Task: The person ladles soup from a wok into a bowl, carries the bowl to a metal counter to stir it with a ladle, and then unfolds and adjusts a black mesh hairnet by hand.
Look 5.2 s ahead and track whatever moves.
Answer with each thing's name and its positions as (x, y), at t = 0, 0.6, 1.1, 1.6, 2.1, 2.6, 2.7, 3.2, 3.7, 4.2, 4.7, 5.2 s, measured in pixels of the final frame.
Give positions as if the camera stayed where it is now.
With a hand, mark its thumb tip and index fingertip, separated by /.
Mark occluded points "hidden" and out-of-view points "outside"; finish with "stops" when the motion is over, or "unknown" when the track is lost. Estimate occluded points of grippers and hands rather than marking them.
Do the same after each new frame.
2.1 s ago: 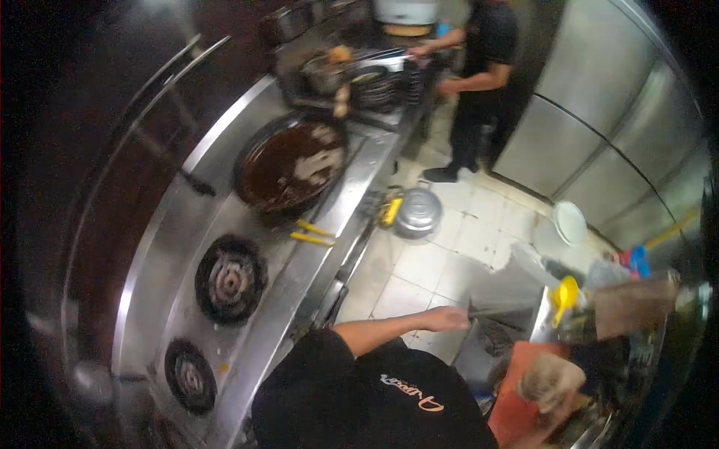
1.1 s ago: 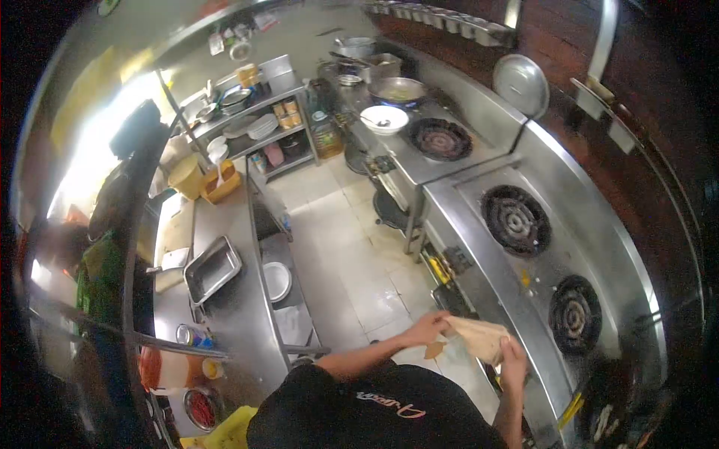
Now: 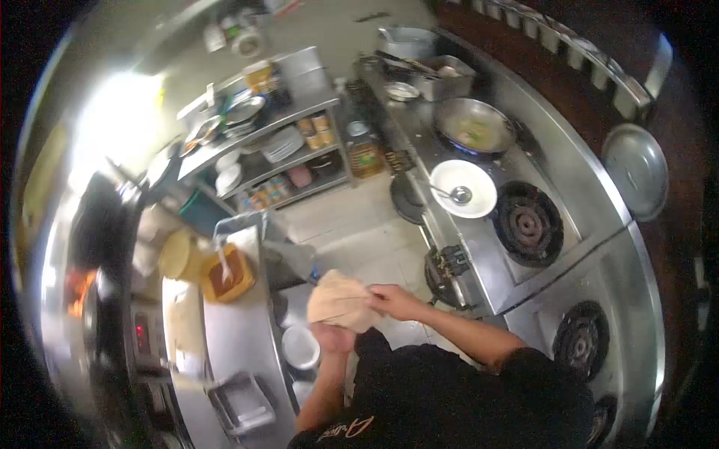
beige cloth: (342, 302) (343, 169) (370, 134) (390, 118) (399, 112) (414, 103) (424, 108) (438, 125) (436, 105) (448, 130) (431, 105) (421, 100)
steel wok: (474, 126) (474, 126) (474, 126) (474, 126) (474, 126) (474, 126) (474, 126) (474, 126) (474, 126) (481, 147) (462, 116) (454, 113)
left hand: (313, 308)/(330, 284) (326, 154)/(345, 154) (367, 123)/(373, 125) (389, 107)/(395, 112) (394, 101)/(400, 105) (408, 89)/(419, 94) (421, 94)/(430, 98) (443, 115)/(443, 118) (439, 100)/(440, 105) (451, 131)/(448, 129) (437, 107)/(436, 104) (425, 101)/(427, 99)
right hand: (368, 300)/(366, 293) (398, 219)/(399, 222) (400, 205)/(403, 212) (397, 169)/(400, 172) (397, 169)/(403, 171) (399, 199)/(396, 204) (397, 204)/(395, 209) (397, 177)/(396, 185) (427, 207)/(421, 207) (431, 177)/(429, 183) (428, 181)/(422, 182) (419, 177)/(416, 179)

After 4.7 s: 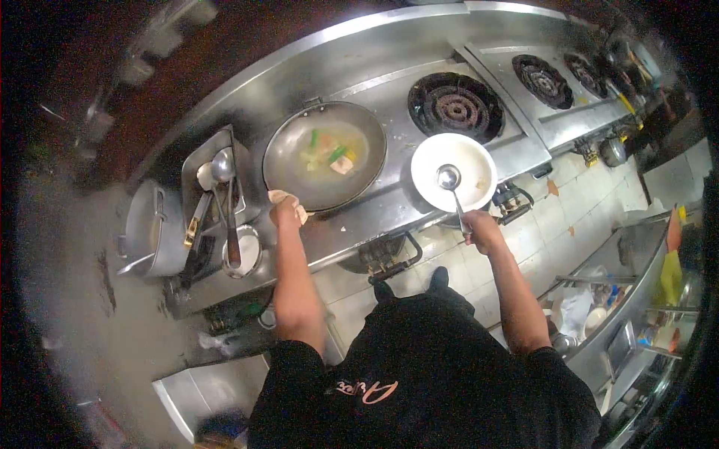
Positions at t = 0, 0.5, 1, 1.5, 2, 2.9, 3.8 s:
beige cloth: (288, 204) (285, 218) (275, 205) (287, 176) (309, 106) (249, 110) (267, 215)
steel wok: (325, 156) (328, 167) (353, 164) (366, 161) (364, 149) (329, 133) (312, 166)
steel soup ladle: (454, 193) (456, 192) (488, 206) (504, 218) (498, 220) (491, 217) (354, 183)
left hand: (294, 196)/(286, 196) (290, 211)/(284, 209) (287, 200)/(282, 194) (300, 171)/(295, 166) (326, 107)/(303, 111) (263, 96)/(257, 106) (272, 200)/(258, 200)
right hand: (465, 216)/(463, 224) (470, 227)/(471, 231) (496, 247)/(497, 247) (509, 262)/(510, 260) (502, 265)/(503, 263) (496, 267)/(497, 264) (367, 200)/(369, 208)

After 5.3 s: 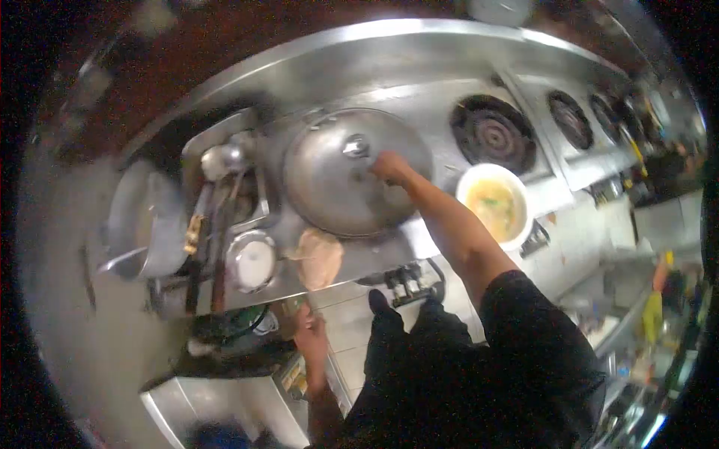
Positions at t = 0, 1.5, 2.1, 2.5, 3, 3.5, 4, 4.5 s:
large white soup bowl: (494, 205) (524, 225) (605, 344) (590, 402) (538, 439) outside outside outside
steel soup ladle: (366, 153) (381, 416) stops
left hand: (323, 319)/(306, 307) (503, 181)/(495, 185) (624, 304)/(612, 307) (615, 370)/(610, 373) (571, 418)/(564, 426) outside outside outside
right hand: (374, 172)/(383, 171) (557, 251)/(547, 249) (602, 379)/(597, 374) (575, 432)/(572, 427) outside outside outside outside

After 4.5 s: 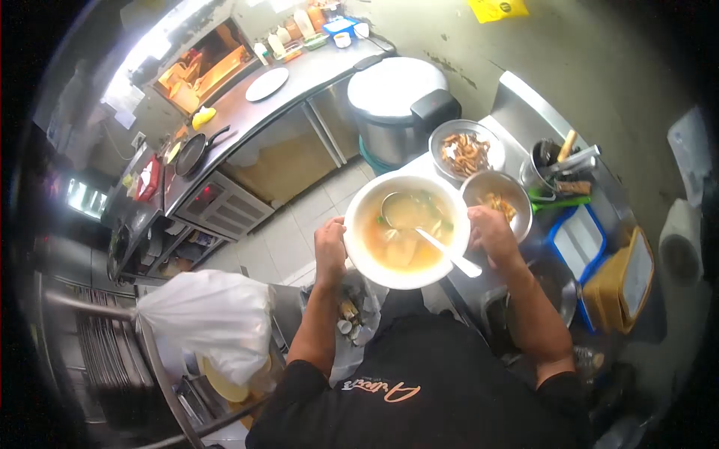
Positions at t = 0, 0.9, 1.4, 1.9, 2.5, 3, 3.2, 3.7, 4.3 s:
large white soup bowl: (407, 229) (309, 102) (304, 82) (302, 74) stops
steel soup ladle: (421, 231) (421, 231) (421, 231) (421, 231) (421, 231) (304, 63) (303, 64) (305, 53) (310, 59)
left hand: (340, 226)/(351, 219) (275, 107)/(282, 105) (277, 86)/(283, 85) (279, 75)/(284, 76) (278, 72)/(280, 74) (272, 87)/(273, 88) (273, 97)/(275, 97) (275, 137)/(277, 138) (272, 153)/(272, 157)
right hand: (471, 210)/(464, 218) (339, 83)/(339, 89) (327, 66)/(327, 72) (322, 61)/(323, 66) (315, 60)/(324, 60) (311, 64)/(314, 64) (312, 63)/(315, 66) (316, 54)/(316, 52) (321, 57)/(320, 56)

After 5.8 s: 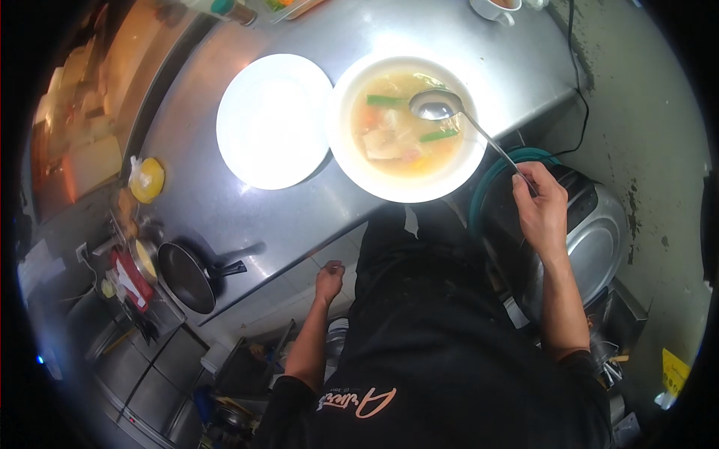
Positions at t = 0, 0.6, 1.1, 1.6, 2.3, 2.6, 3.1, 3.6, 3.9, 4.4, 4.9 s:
steel soup ladle: (467, 117) (461, 102) (431, 156) (432, 122) (454, 115) (454, 121) (465, 113) (482, 114) (458, 94) (463, 106) (472, 114)
right hand: (520, 177)/(518, 169) (514, 164)/(513, 152) (495, 197)/(491, 185) (489, 177)/(486, 164) (508, 182)/(507, 169) (506, 188)/(505, 167) (511, 171)/(505, 169) (496, 162)/(504, 139) (487, 165)/(496, 145) (504, 171)/(507, 151) (507, 186)/(505, 183)

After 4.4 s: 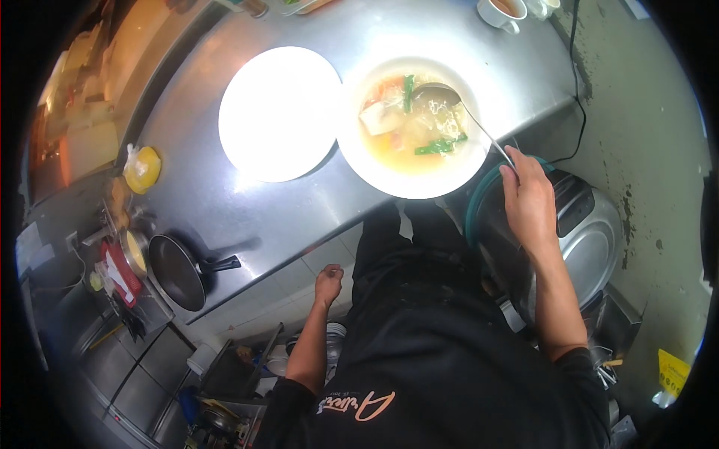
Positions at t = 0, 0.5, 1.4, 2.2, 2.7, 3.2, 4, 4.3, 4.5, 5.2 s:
steel soup ladle: (466, 109) (473, 111) (428, 88) (442, 96) (461, 117) (475, 129) (488, 133) (499, 131) (504, 130) (512, 132)
right hand: (509, 168)/(512, 149) (516, 179)/(513, 176) (456, 74)/(463, 97) (494, 98)/(493, 113) (530, 166)/(527, 165) (531, 211)/(539, 194) (532, 243)/(551, 218) (537, 250)/(559, 224) (540, 252)/(561, 226) (545, 261)/(568, 236)

